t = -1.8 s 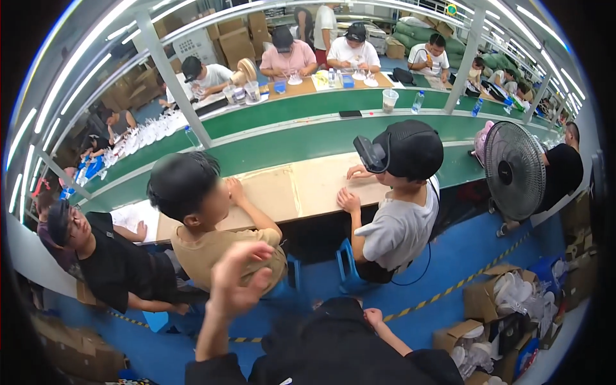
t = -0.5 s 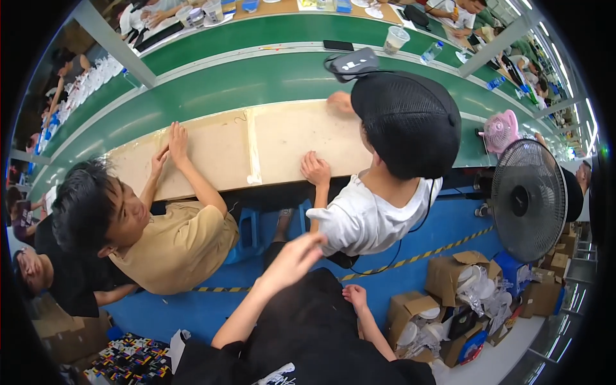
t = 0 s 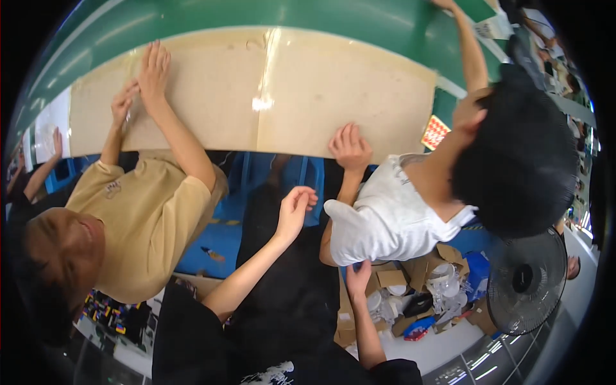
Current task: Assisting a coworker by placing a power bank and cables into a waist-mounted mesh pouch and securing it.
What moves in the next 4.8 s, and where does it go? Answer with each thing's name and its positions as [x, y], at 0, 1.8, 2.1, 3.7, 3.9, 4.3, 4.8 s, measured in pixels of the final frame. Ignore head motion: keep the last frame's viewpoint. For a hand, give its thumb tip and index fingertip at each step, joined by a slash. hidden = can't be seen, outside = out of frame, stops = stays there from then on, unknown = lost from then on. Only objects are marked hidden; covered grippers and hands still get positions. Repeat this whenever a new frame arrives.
black mesh waist pouch: hidden hidden hidden hidden [377, 246] [360, 236] [343, 224]
left hand: [310, 192]/[318, 193] [307, 233]/[302, 226] [302, 226]/[299, 222] [304, 225]/[298, 218] [338, 238]/[329, 218] [347, 260]/[350, 236] [329, 260]/[326, 245]
right hand: [351, 261]/[357, 257] [330, 215]/[328, 213] [328, 212]/[327, 211] [324, 215]/[324, 209] [337, 249]/[332, 240] [355, 263]/[373, 253] [345, 250]/[355, 239]

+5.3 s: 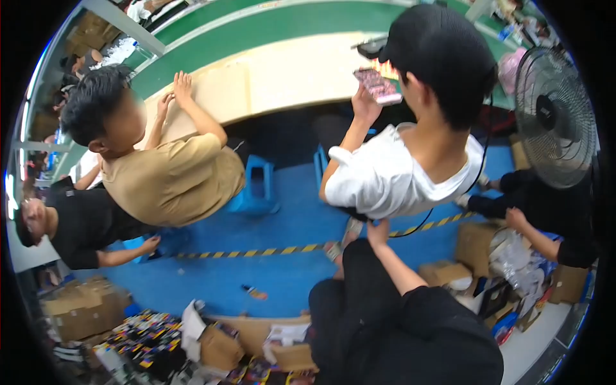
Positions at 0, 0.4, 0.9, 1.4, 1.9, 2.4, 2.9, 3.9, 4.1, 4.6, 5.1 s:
black mesh waist pouch: [336, 195] [331, 192] [325, 189] [328, 189] [335, 187] [335, 197] [335, 194] [337, 187] [333, 186] [329, 170] [334, 160]
left hand: [253, 355]/[259, 354] [306, 236]/[305, 229] [327, 195]/[327, 184] [323, 184]/[321, 179] [341, 228]/[342, 227] [323, 206]/[335, 205] [328, 212]/[337, 203] [333, 214]/[329, 206] [334, 205]/[328, 199] [331, 192]/[338, 183] [341, 178]/[349, 167]
right hand: [361, 222]/[369, 216] [335, 239]/[339, 229] [351, 233]/[362, 219] [351, 218]/[358, 211] [353, 216]/[366, 213] [338, 213]/[349, 212] [368, 212]/[370, 211] [353, 211]/[356, 206] [350, 201]/[351, 204] [342, 194]/[345, 189] [354, 169]/[358, 168]

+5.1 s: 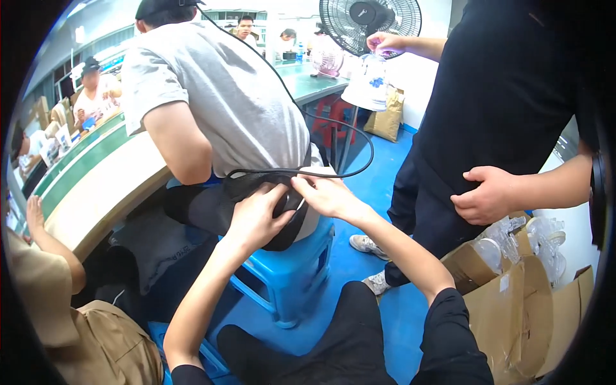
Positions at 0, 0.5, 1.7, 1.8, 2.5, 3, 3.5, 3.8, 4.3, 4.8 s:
black mesh waist pouch: [265, 197] [269, 217] [289, 242] [283, 238] [267, 237] [271, 256] [270, 259] [272, 258] [276, 256] [282, 253]
black power bank: hidden [297, 224] [309, 261] [302, 259] [293, 259] [301, 275] [303, 280] [306, 278] hidden hidden
short white cable: [299, 205] [299, 205] [299, 205] [299, 205] [299, 205] [299, 205] [320, 292] [320, 292] [322, 290] [324, 287]
left hand: [292, 213]/[289, 188] [292, 240]/[289, 214] [308, 278]/[298, 243] [304, 273]/[293, 239] [298, 277]/[284, 238] [299, 284]/[293, 262] [301, 288]/[297, 266] [302, 292]/[297, 272] [259, 261]/[230, 243] unknown
right hand: [297, 178]/[300, 185] [303, 206]/[307, 213] [333, 257]/[339, 261] [328, 253]/[335, 258] [312, 254]/[326, 255] [314, 270]/[323, 273] [320, 276]/[323, 277] [322, 276]/[324, 277] [327, 272]/[332, 276] [328, 267]/[335, 273]

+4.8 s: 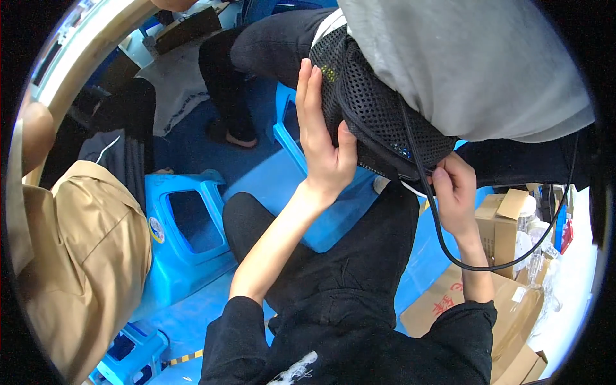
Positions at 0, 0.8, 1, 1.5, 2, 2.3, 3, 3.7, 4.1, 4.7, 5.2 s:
black power bank: hidden hidden hidden hidden hidden hidden hidden [443, 151] [426, 147] [422, 153] [410, 144]
short white cable: [416, 192] [414, 191] [414, 191] [416, 190] [416, 188] [414, 188] [415, 165] [409, 167] [408, 163] [414, 163] [419, 162]
right hand: [435, 167]/[435, 180] [431, 169]/[431, 175] [429, 167]/[430, 175] [436, 168]/[436, 174] [435, 173]/[429, 174] [431, 179]/[428, 168] [434, 162]/[433, 159] [420, 165]/[427, 162] [427, 155]/[421, 146] [439, 159]/[437, 161] [427, 169]/[426, 166]

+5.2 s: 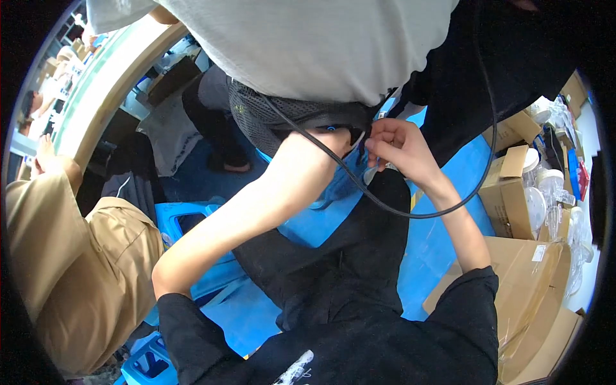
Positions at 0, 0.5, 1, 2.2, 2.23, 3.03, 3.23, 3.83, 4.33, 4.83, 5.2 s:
black mesh waist pouch: [298, 117] [299, 122] [297, 122] [298, 137] [299, 137] [331, 134] [322, 137] [324, 133] stops
black power bank: [333, 129] hidden hidden hidden hidden hidden [318, 158] [321, 154] [324, 150] [327, 149] hidden
short white cable: [357, 142] [359, 143] [363, 145] hidden hidden hidden [309, 169] [301, 154] [302, 160] [304, 163] [303, 166]
left hand: [350, 152]/[340, 145] [347, 151]/[347, 140] [323, 151]/[336, 127] [283, 172]/[277, 164] [281, 174]/[281, 163] [300, 173]/[290, 146] [290, 179]/[291, 145] [286, 161]/[283, 149] [297, 150]/[297, 142] [297, 156]/[295, 145] [286, 177]/[290, 149]
right hand: [365, 146]/[366, 144] [366, 147]/[363, 143] [352, 155]/[356, 148] [324, 154]/[322, 131] [323, 154]/[321, 131] [340, 159]/[343, 126] [340, 155]/[341, 126] [363, 149]/[357, 128] [364, 145]/[356, 128] [367, 144]/[357, 128] [369, 141]/[357, 127]

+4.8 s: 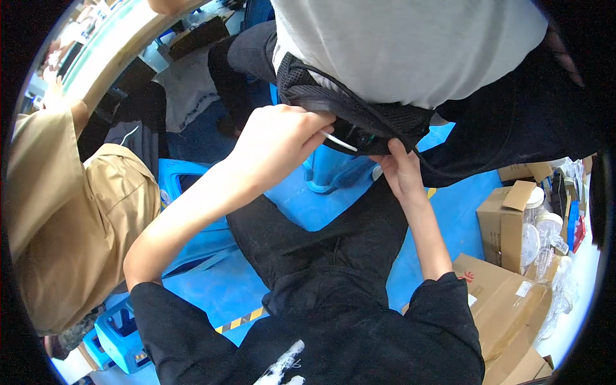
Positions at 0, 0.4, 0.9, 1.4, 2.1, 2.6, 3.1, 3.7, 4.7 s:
left hand: [325, 135]/[324, 123] [308, 154]/[319, 126] [299, 143]/[310, 127] [316, 118]/[291, 71] [316, 136]/[308, 105] [341, 156]/[335, 147] [323, 132]/[325, 123] [317, 134]/[316, 127] [328, 132]/[325, 117]

